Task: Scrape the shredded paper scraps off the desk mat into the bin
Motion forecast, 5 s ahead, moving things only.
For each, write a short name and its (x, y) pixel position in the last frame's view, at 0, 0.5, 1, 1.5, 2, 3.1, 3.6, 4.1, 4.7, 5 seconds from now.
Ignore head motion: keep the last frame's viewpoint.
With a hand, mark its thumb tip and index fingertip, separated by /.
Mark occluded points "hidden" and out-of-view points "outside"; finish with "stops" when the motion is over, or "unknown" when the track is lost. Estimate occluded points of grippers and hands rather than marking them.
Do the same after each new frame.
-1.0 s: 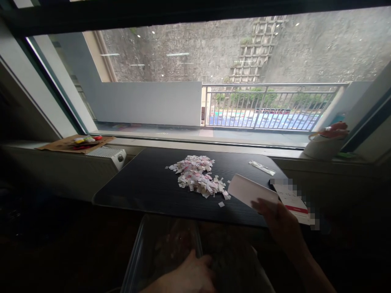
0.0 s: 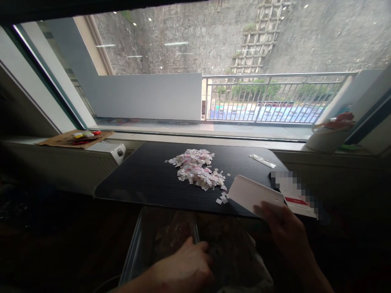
pale pink plastic scraper: (255, 197) (245, 201) (244, 208) (265, 194) (253, 198) (251, 207) (250, 204) (259, 191) (241, 199) (238, 201)
two-compartment plastic bin: (197, 251) (197, 251) (196, 256) (197, 252) (195, 251) (195, 252) (197, 251) (202, 255) (223, 255) (224, 254)
left hand: (203, 290)/outside outside/(194, 292) outside/(194, 292) outside/(194, 292) (200, 292)/(194, 292) outside/(190, 288) (182, 281)/(191, 275) outside outside outside
right hand: (260, 206)/(261, 204) (254, 208)/(250, 206) (253, 212)/(251, 211) (270, 201)/(271, 201) (259, 204)/(259, 202) (259, 214)/(257, 214) (260, 209)/(256, 208) (265, 197)/(265, 198) (249, 206)/(248, 206) (247, 207)/(245, 209)

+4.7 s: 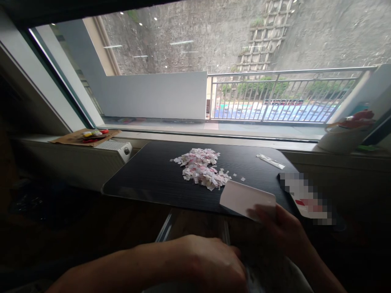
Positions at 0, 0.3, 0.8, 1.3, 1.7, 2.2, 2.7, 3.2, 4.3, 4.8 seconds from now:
pale pink plastic scraper: (247, 201) (244, 202) (259, 186) (255, 191) (263, 195) (256, 195) (258, 196) (264, 195) (262, 204) (258, 209)
two-compartment plastic bin: (229, 257) (230, 257) (217, 254) (205, 254) (205, 256) (206, 256) (206, 256) (207, 254) (210, 255) (217, 257)
left hand: outside outside outside outside outside outside outside outside (198, 288)/(208, 281) (209, 289)/(215, 284)
right hand: (256, 208)/(254, 208) (254, 209)/(251, 211) (266, 193)/(266, 194) (264, 199)/(263, 200) (271, 203)/(270, 204) (265, 203)/(264, 203) (266, 205)/(263, 204) (273, 204)/(272, 204) (270, 211)/(269, 211) (267, 214)/(266, 214)

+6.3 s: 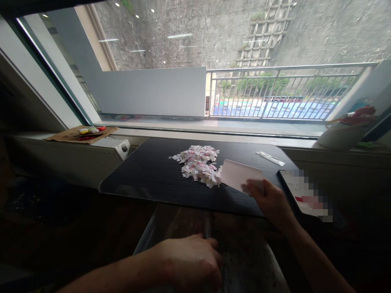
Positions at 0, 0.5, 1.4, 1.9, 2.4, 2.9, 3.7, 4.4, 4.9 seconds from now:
pale pink plastic scraper: (242, 177) (260, 184) (253, 193) (263, 193) (261, 196) (259, 191) (258, 203) (265, 198) (265, 195)
left hand: outside outside/(198, 291) outside/(200, 289) outside/(200, 289) outside/(200, 289) outside/(199, 288) (193, 289)/(197, 279) (193, 289)/(200, 281) (194, 292)/(201, 284)
right hand: (248, 185)/(248, 185) (264, 192)/(265, 195) (263, 201)/(262, 200) (271, 201)/(270, 204) (272, 204)/(270, 205) (265, 200)/(263, 198) (270, 209)/(266, 209) (271, 207)/(272, 206) (270, 204)/(270, 204)

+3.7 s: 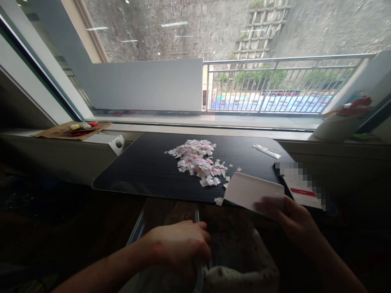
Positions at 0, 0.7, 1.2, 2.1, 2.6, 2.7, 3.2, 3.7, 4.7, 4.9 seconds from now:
pale pink plastic scraper: (254, 194) (260, 189) (260, 186) (256, 192) (266, 195) (265, 187) (252, 183) (247, 197) (264, 185) (265, 183)
two-compartment plastic bin: (201, 243) (202, 243) (203, 242) (217, 247) (207, 244) (212, 244) (226, 245) (232, 246) (213, 244) (212, 244)
left hand: (189, 278)/(194, 269) (189, 277)/(197, 269) (191, 280)/(198, 272) (209, 288)/(210, 284) (196, 282)/(204, 276) (204, 284)/(210, 279) (222, 289)/(226, 287) (231, 292)/(232, 287) (206, 285)/(211, 278) (205, 286)/(209, 278)
right hand: (265, 200)/(261, 200) (266, 197)/(267, 197) (265, 195)/(265, 195) (262, 196)/(262, 196) (275, 201)/(273, 200) (271, 195)/(271, 194) (259, 195)/(257, 192) (253, 205)/(254, 204) (269, 194)/(270, 196) (271, 193)/(272, 193)

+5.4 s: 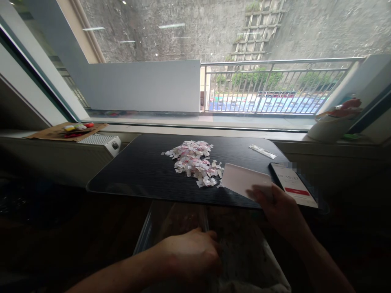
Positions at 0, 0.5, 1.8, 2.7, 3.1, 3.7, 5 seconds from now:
pale pink plastic scraper: (246, 182) (251, 189) (254, 189) (263, 185) (259, 185) (258, 182) (247, 193)
two-compartment plastic bin: (208, 246) (204, 245) (204, 245) (204, 245) (220, 246) (223, 247) (234, 247)
left hand: (202, 288)/(206, 280) (193, 282)/(203, 275) (193, 278)/(204, 273) (194, 279)/(204, 274) (217, 283)/(219, 278) (219, 287)/(222, 280) outside/(234, 288)
right hand: (255, 190)/(254, 190) (255, 194)/(254, 193) (260, 196)/(260, 195) (271, 192)/(271, 192) (266, 193)/(267, 193) (264, 193)/(264, 193) (254, 199)/(253, 199)

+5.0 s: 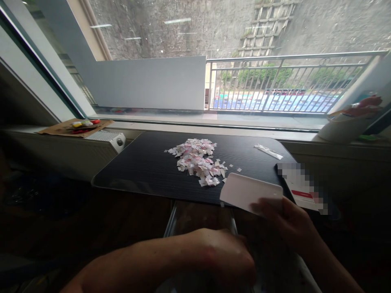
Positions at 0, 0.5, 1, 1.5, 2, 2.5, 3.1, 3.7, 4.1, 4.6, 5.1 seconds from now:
pale pink plastic scraper: (251, 195) (249, 186) (243, 198) (277, 185) (258, 185) (263, 183) (261, 180) (264, 182) (266, 186) (257, 192) (254, 203)
two-compartment plastic bin: (236, 249) (236, 248) (234, 249) (216, 247) (210, 245) (210, 245) (210, 246) (210, 245) (209, 245) (224, 246) (234, 246)
left hand: outside/(235, 290) outside/(239, 289) outside/(236, 291) (207, 290)/(209, 284) (199, 290)/(204, 282) (200, 286)/(202, 282) (199, 289)/(203, 281) (200, 289)/(204, 279) (199, 286)/(204, 280) (216, 285)/(222, 282) (229, 277)/(241, 283)
right hand: (258, 201)/(257, 201) (257, 194)/(256, 195) (252, 202)/(249, 201) (282, 191)/(282, 192) (268, 192)/(267, 194) (268, 192)/(267, 192) (266, 188)/(266, 190) (270, 188)/(272, 192) (273, 193)/(274, 194) (265, 202)/(264, 199) (264, 209)/(263, 209)

